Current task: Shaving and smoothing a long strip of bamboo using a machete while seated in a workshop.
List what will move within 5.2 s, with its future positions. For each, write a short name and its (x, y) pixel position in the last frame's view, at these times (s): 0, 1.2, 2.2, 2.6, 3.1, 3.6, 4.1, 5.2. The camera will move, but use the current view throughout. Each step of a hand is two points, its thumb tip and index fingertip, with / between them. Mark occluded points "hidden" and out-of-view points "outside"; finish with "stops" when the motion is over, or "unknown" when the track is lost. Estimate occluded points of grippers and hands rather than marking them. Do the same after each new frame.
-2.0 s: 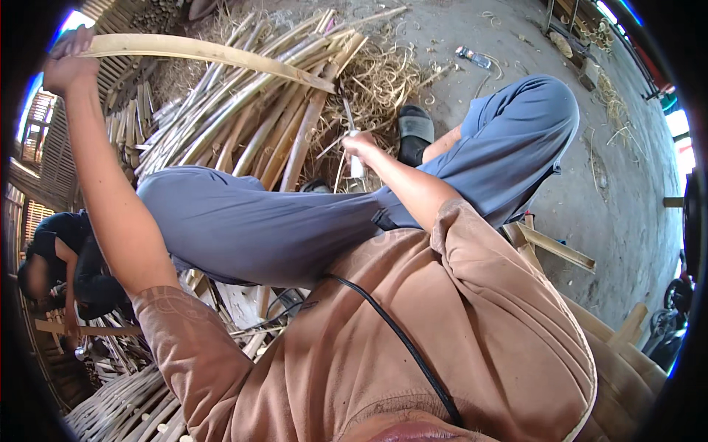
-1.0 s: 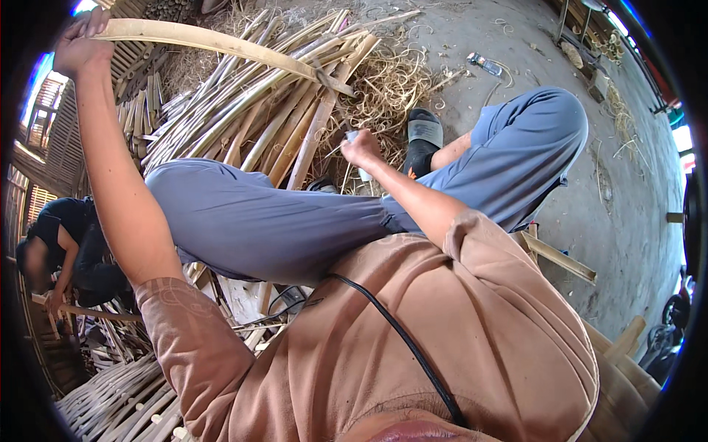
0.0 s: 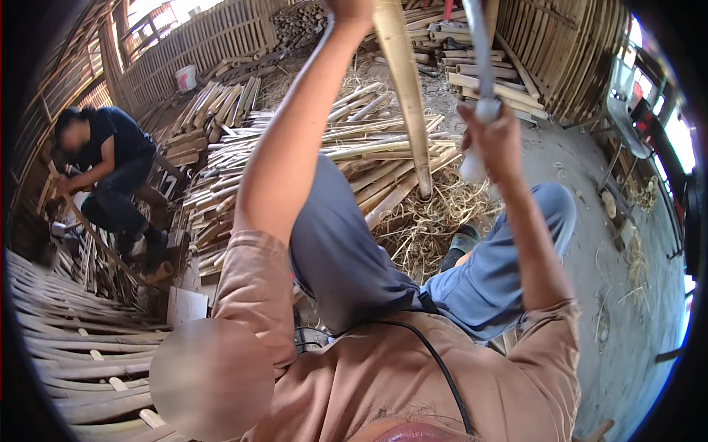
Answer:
long bamboo strip: (396, 50) (568, 103) (427, 61) (377, 107) (381, 116) (380, 114) (386, 116) (368, 78)
machete with white handle: (481, 55) (622, 115) (557, 153) (510, 198) (507, 189) (498, 144) (494, 146) (451, 86)
left hand: outside (467, 143)/(448, 150) (282, 23)/(293, 22) (281, 5)/(281, 9) outside outside outside outside
right hand: (462, 106)/(472, 107) (617, 80)/(626, 84) (535, 122)/(535, 128) (533, 187)/(529, 183) (533, 186)/(526, 179) (531, 157)/(524, 148) (529, 157)/(521, 146) (474, 121)/(479, 117)

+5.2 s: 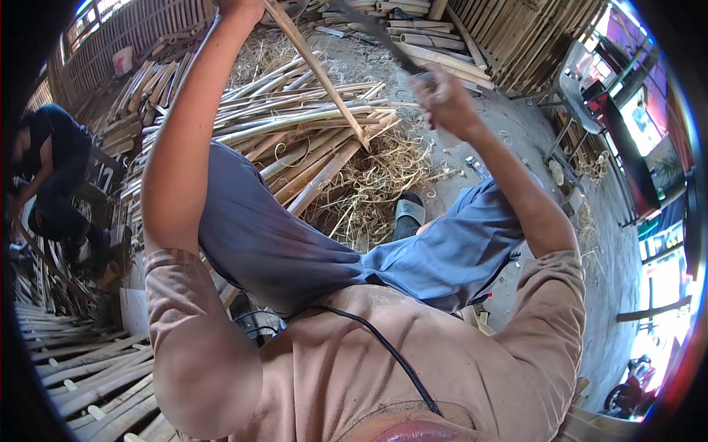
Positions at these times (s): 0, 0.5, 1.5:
long bamboo strip: (297, 39) (313, 59) (313, 46)
machete with white handle: (389, 46) (349, 104) hidden
right hand: (414, 82)/(419, 78) (352, 140)/(358, 134) (352, 165)/(354, 158)

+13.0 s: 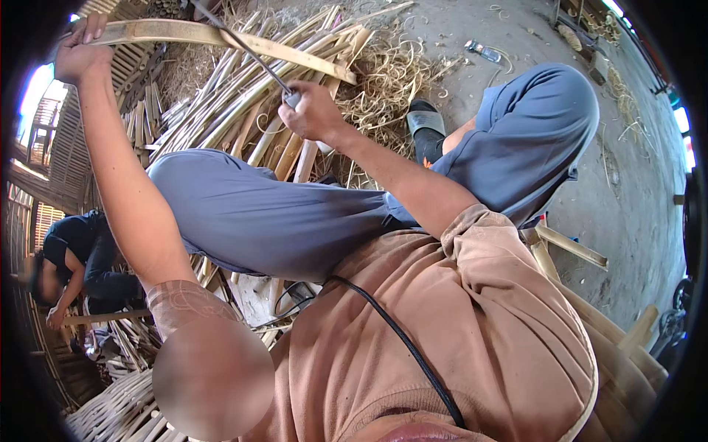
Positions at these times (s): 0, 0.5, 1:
machete with white handle: (257, 60) (288, 63) (351, 88)
right hand: (290, 114)/(291, 106) (317, 109)/(319, 106) (350, 125)/(357, 127)

